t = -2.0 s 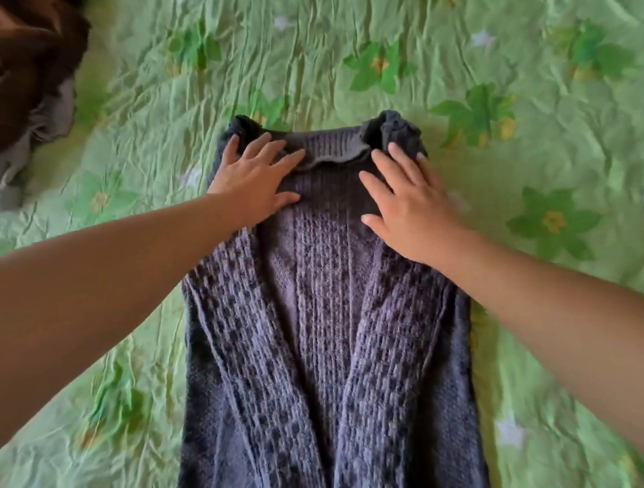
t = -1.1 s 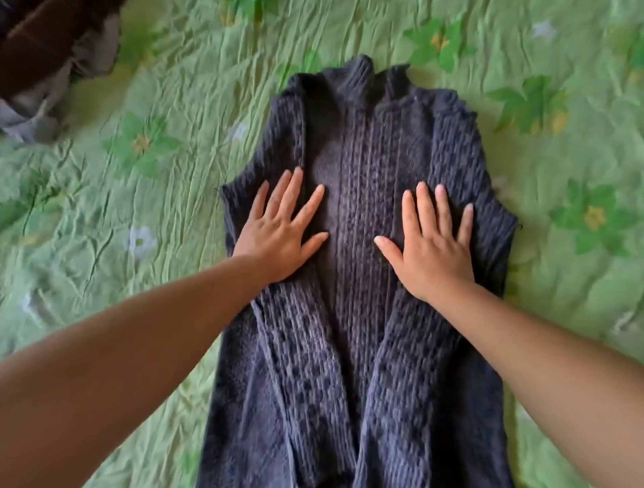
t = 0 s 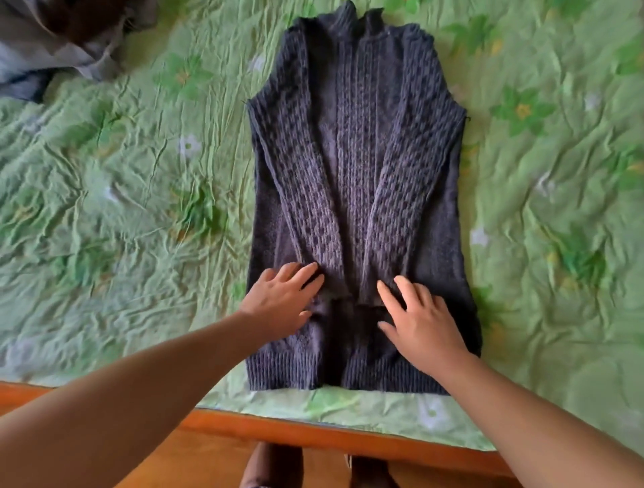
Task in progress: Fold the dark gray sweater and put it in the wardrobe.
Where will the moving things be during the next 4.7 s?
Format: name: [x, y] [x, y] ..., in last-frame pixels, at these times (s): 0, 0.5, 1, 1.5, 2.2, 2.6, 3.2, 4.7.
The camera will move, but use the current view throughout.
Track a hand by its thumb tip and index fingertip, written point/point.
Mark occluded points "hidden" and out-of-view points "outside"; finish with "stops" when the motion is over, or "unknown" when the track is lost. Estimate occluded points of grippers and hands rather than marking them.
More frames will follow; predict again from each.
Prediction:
dark gray knit sweater: [359, 206] [362, 214] [361, 128] [354, 127] [363, 210] [366, 202] [362, 200] [363, 176]
left hand: [313, 314]/[319, 275] [269, 368]/[288, 347] [228, 94]/[249, 57] [306, 204]/[323, 184] [331, 226]/[330, 180] [325, 229]/[327, 225] [335, 321]/[320, 303] [306, 153]/[302, 152]
right hand: [384, 324]/[389, 285] [460, 367]/[443, 355] [483, 117]/[496, 86] [400, 208]/[395, 204] [382, 222]/[389, 195] [416, 232]/[412, 223] [397, 320]/[407, 309] [401, 154]/[410, 136]

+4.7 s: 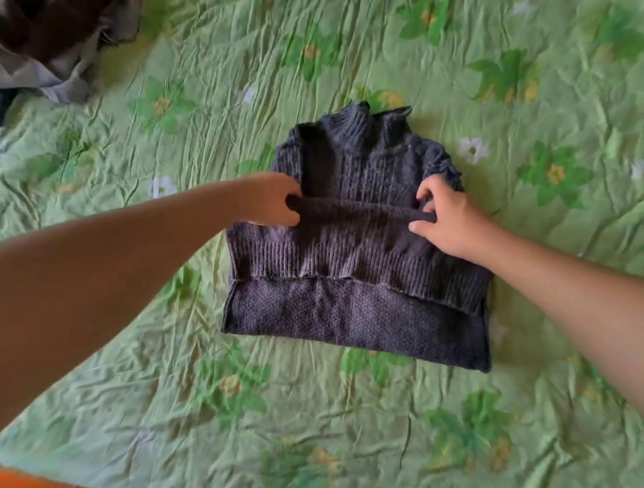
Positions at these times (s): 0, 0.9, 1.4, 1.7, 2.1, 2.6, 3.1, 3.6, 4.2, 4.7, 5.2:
dark gray knit sweater: [359, 247] [362, 225] [362, 227] [362, 227] [357, 304] [356, 313] [356, 307] [353, 294] [356, 294] [347, 292] [337, 317]
left hand: [294, 215]/[291, 211] [340, 250]/[340, 198] [280, 314]/[296, 274] [287, 295]/[298, 273] [283, 399]/[287, 355] [286, 307]/[290, 268] [292, 226]/[286, 223] [309, 179]/[307, 135] [314, 270]/[307, 226] [248, 351]/[225, 334] [251, 365]/[243, 333]
right hand: [406, 224]/[418, 204] [367, 275]/[381, 224] [434, 330]/[415, 289] [439, 315]/[424, 302] [418, 415]/[418, 383] [408, 315]/[408, 272] [432, 227]/[449, 225] [394, 200]/[405, 165] [340, 260]/[339, 212] [278, 254]/[261, 231] [257, 236]/[260, 218]

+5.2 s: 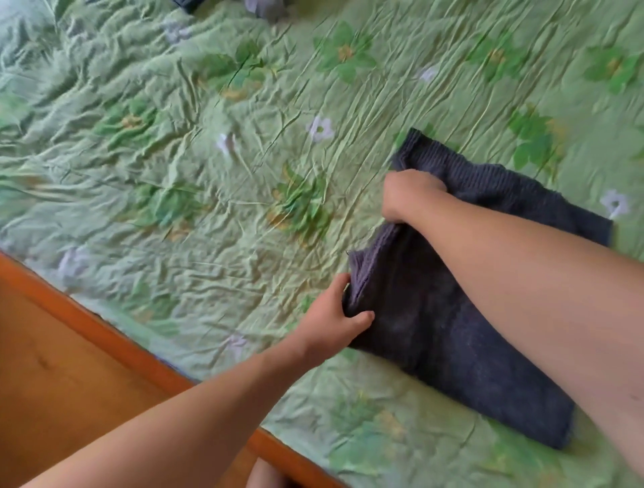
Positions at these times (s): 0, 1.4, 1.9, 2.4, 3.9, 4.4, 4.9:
dark gray knit sweater: [463, 302] [538, 316] [476, 281] [454, 276] [458, 279] [466, 283] [472, 285]
left hand: [372, 314]/[362, 284] [473, 367]/[458, 346] [401, 231]/[366, 193] [379, 235]/[362, 186] [378, 233]/[349, 208] [395, 248]/[384, 221] [389, 249]/[376, 227]
right hand: [398, 204]/[399, 189] [565, 298]/[561, 305] [503, 300]/[494, 346] [520, 303]/[524, 265] [552, 280]/[571, 292] [547, 285]/[527, 275] [565, 285]/[542, 275]

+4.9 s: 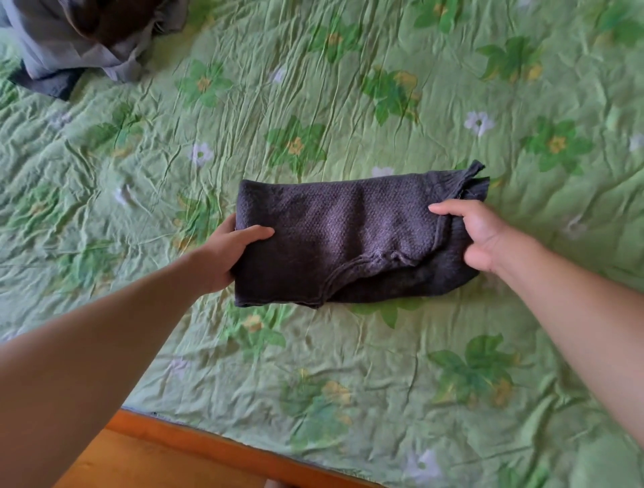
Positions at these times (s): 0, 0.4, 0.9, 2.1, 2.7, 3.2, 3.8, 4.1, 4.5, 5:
dark gray knit sweater: [357, 238] [373, 236] hidden hidden hidden hidden hidden hidden hidden hidden
left hand: [272, 233]/[263, 219] [252, 209]/[246, 191] unknown
right hand: [425, 208]/[416, 207] [487, 212]/[479, 205] unknown

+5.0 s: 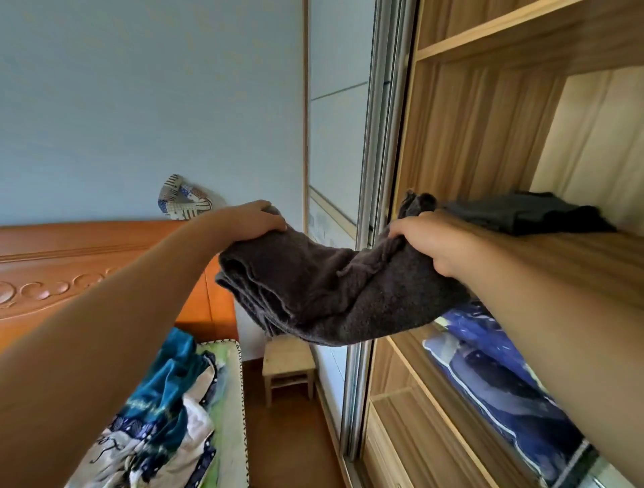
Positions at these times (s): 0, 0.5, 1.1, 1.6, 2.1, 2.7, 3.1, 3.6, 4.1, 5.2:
dark gray knit sweater: [340, 288] [414, 228] [491, 205] [513, 183] [508, 202] [522, 212] [519, 209] [510, 193] [498, 185] [449, 181]
left hand: [285, 224]/[277, 214] [376, 167]/[372, 159] [462, 162]/[461, 165] [472, 160]/[469, 158] [481, 187]/[468, 198] [525, 193]/[526, 202] [523, 194]/[521, 201] [507, 198]/[507, 198] [482, 196]/[485, 196] [494, 274]/[491, 273]
right hand: [385, 230]/[393, 233] [471, 174]/[486, 174] [567, 162]/[592, 164] [581, 144]/[608, 128] [548, 185]/[561, 168] [528, 198]/[555, 185] [529, 195]/[547, 194] [506, 208]/[538, 202] [511, 215]/[539, 213] [512, 326]/[553, 353]

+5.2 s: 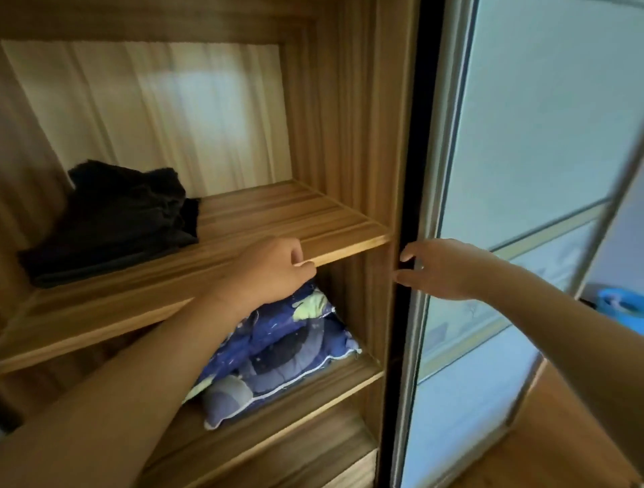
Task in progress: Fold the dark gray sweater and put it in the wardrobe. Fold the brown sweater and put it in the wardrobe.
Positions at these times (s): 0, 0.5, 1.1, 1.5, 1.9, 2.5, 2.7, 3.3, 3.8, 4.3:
left hand: [315, 264]/[304, 267] [561, 330]/[542, 313] outside outside outside outside outside outside outside unknown
right hand: [390, 274]/[400, 266] outside outside outside outside outside outside outside outside unknown

